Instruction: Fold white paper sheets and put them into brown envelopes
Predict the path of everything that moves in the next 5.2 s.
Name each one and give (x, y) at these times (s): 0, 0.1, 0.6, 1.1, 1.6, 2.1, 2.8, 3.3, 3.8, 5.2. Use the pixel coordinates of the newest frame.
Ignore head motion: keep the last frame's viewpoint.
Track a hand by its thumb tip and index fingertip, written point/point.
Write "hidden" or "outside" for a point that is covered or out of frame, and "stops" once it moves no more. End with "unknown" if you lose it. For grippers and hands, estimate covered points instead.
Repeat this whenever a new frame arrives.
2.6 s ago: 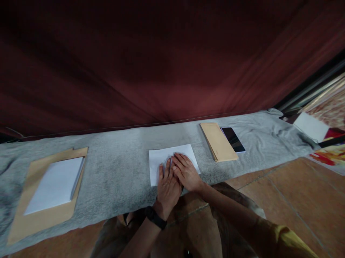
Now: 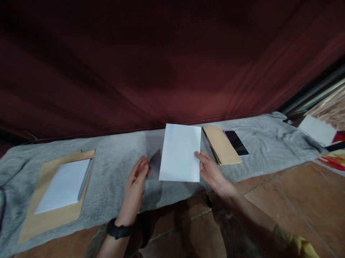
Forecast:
folded white paper sheet: (181, 153) (179, 156) (173, 167) (175, 158) (173, 177) (178, 161) (177, 168) stops
left hand: (146, 166)/(142, 157) (152, 165)/(154, 160) (166, 172)/(166, 167) (154, 162)/(153, 157) (156, 169)/(159, 162) (149, 167)/(151, 157) (187, 195)/(178, 173) (183, 197)/(175, 175) (184, 201)/(183, 181) (176, 209)/(172, 187)
right hand: (196, 153)/(192, 153) (193, 156)/(190, 155) (187, 160)/(187, 159) (191, 165)/(182, 159) (174, 196)/(167, 190) (182, 173)/(174, 165) (180, 190)/(177, 172) (183, 188)/(183, 169) (180, 198)/(178, 176) (194, 196)/(193, 177)

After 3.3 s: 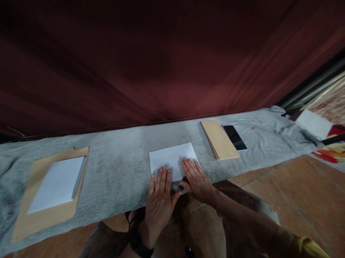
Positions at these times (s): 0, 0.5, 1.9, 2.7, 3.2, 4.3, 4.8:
left hand: (180, 192)/(172, 171) (182, 197)/(181, 177) (173, 205)/(169, 183) (182, 199)/(181, 180) (180, 202)/(178, 182) (160, 175)/(152, 165) (158, 172)/(156, 166)
right hand: (180, 183)/(180, 165) (178, 193)/(176, 172) (192, 191)/(191, 172) (186, 201)/(183, 178) (188, 200)/(185, 178) (194, 165)/(192, 156) (193, 160)/(193, 153)

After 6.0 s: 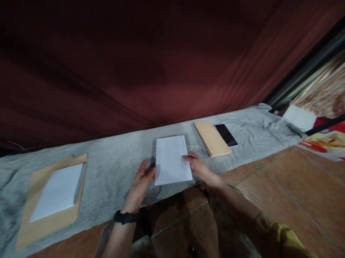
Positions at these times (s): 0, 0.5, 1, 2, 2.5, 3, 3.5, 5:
folded white paper sheet: (172, 160) (174, 165) (172, 169) (172, 168) (169, 161) (168, 158) (168, 159) (168, 162)
left hand: (157, 167)/(151, 160) (158, 178)/(161, 164) (154, 183)/(164, 173) (153, 184)/(163, 176) (158, 176)/(159, 173) (158, 169)/(158, 173) (159, 169)/(158, 172) (156, 173)/(156, 177)
right hand: (182, 157)/(183, 157) (184, 163)/(181, 159) (185, 160)/(181, 155) (189, 174)/(180, 170) (184, 162)/(186, 169) (183, 159)/(183, 164) stops

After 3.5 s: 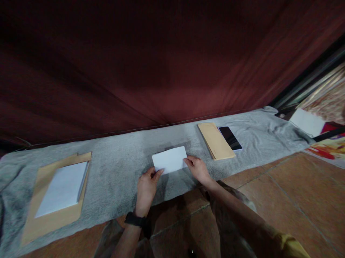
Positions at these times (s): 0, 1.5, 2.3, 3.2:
left hand: (161, 171)/(160, 174) (158, 175)/(157, 178) (157, 174)/(155, 179) (156, 173)/(154, 178)

